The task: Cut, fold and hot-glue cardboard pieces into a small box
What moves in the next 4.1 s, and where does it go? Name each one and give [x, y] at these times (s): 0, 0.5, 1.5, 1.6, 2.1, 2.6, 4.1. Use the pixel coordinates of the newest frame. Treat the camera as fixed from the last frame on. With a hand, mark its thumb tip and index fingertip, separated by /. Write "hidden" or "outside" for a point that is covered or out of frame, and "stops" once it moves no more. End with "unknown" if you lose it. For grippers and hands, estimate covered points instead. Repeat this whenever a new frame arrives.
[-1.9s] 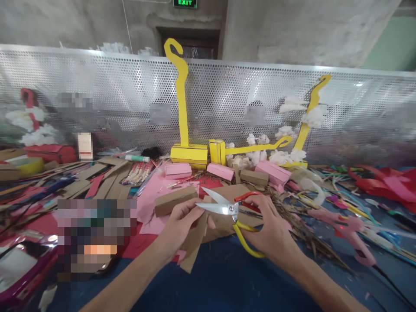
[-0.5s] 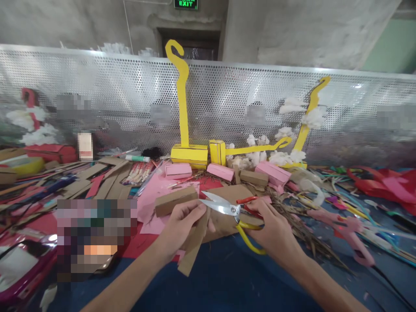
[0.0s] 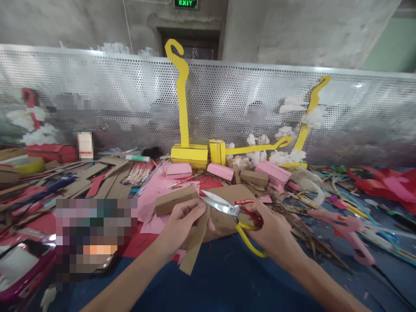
narrow brown cardboard strip: [196, 240] [202, 231] [191, 225] [194, 222] [202, 222] [208, 232] [220, 216]
left hand: [206, 203]/[209, 220] [211, 204]/[210, 211] [201, 198]/[201, 196] [203, 204]/[203, 192] [208, 202]/[204, 203] [209, 207]/[207, 210] [212, 217]/[209, 217]
right hand: [249, 223]/[247, 216] [239, 219]/[247, 210] [232, 222]/[240, 205] [232, 221]/[240, 205] [231, 224]/[239, 208] [229, 228]/[237, 212] [238, 222]/[238, 223]

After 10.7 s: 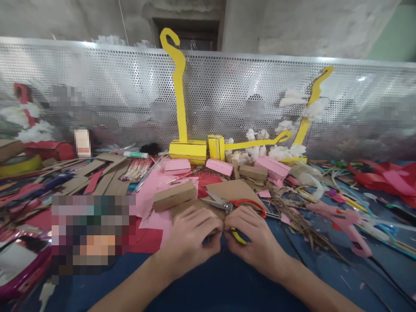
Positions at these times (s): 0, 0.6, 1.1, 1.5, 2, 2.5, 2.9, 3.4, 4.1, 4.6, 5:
narrow brown cardboard strip: [223, 229] [222, 229] [221, 227] [222, 225] [219, 224] [223, 210] [219, 203] [222, 210] [223, 219] [222, 221] [225, 215]
long open brown cardboard box: [175, 196] [175, 196] [175, 196] [175, 196] [175, 196] [175, 196] [175, 196] [175, 196] [175, 196] [175, 196] [183, 192]
left hand: [214, 230]/[218, 235] [213, 231]/[219, 233] [215, 228]/[219, 230] [216, 226]/[220, 230] [216, 222]/[222, 226] [206, 204]/[208, 207] [200, 196]/[200, 203] [210, 207]/[206, 221] [220, 224]/[221, 226] [217, 219]/[214, 227] [181, 188]/[174, 181]
right hand: [229, 230]/[226, 235] [230, 231]/[227, 234] [232, 227]/[230, 232] [234, 226]/[231, 231] [231, 226]/[228, 227] [229, 218]/[228, 222] [239, 203]/[240, 222] [240, 203]/[235, 222] [230, 216]/[232, 227] [229, 215]/[232, 230] [239, 202]/[241, 213]

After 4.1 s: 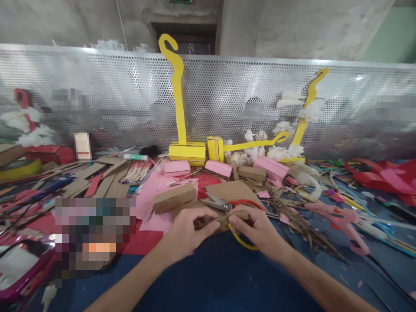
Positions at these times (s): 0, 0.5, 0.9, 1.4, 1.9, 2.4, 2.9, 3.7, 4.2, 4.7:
narrow brown cardboard strip: [223, 220] [221, 222] [225, 216] [224, 206] [235, 190] [219, 196] [218, 196] [219, 198] stops
long open brown cardboard box: [175, 198] [175, 198] [183, 194] [185, 187] [204, 204] [212, 203] [211, 204] [213, 207] stops
left hand: [219, 224]/[221, 227] [217, 220]/[214, 228] [181, 190]/[174, 182] [182, 195]/[178, 186] [197, 212]/[194, 189] [204, 210]/[202, 190] [206, 211]/[205, 191] [208, 206]/[206, 192] [206, 207]/[206, 194] [207, 207]/[208, 197]
right hand: [229, 217]/[231, 227] [229, 215]/[231, 230] [238, 202]/[240, 214] [242, 201]/[244, 198] [248, 197]/[249, 192] [236, 209]/[236, 206] [233, 210]/[233, 208] [244, 212]/[242, 212] [238, 215]/[236, 213] [235, 215]/[234, 215]

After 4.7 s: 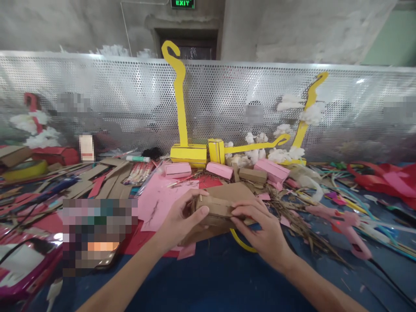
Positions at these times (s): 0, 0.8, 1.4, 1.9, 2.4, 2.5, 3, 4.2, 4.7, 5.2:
scissors with yellow and red handles: [235, 232] [235, 232] [235, 232] [235, 232] [235, 232] [235, 232] [228, 212] [226, 215] stops
narrow brown cardboard strip: [218, 202] [220, 204] [220, 204] [222, 198] [222, 197] [216, 208] [194, 195] [190, 188] stops
long open brown cardboard box: [214, 211] [219, 211] [219, 210] [199, 188] [167, 192] stops
left hand: [207, 209]/[208, 199] [206, 212]/[203, 203] [208, 211]/[204, 202] [196, 196]/[189, 187] [205, 206]/[205, 207] [220, 221]/[220, 220] [207, 202]/[203, 201] [210, 206]/[210, 209] stops
right hand: [235, 216]/[234, 216] [236, 213]/[233, 199] [239, 209]/[234, 196] [240, 207]/[240, 200] [235, 212]/[237, 209] [228, 223]/[231, 220] [246, 228]/[239, 216] [229, 236]/[234, 212] stops

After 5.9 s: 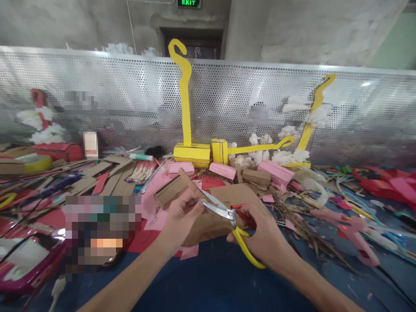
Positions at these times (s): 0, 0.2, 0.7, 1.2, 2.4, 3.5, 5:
narrow brown cardboard strip: [192, 186] [195, 191] [195, 189] [200, 195] [201, 195] [205, 199] [207, 203]
left hand: [208, 200]/[207, 203] [214, 207]/[212, 209] [211, 206]/[216, 204] [217, 216]/[218, 216] [208, 211]/[214, 213] [216, 217]/[221, 216] [213, 210]/[215, 209]

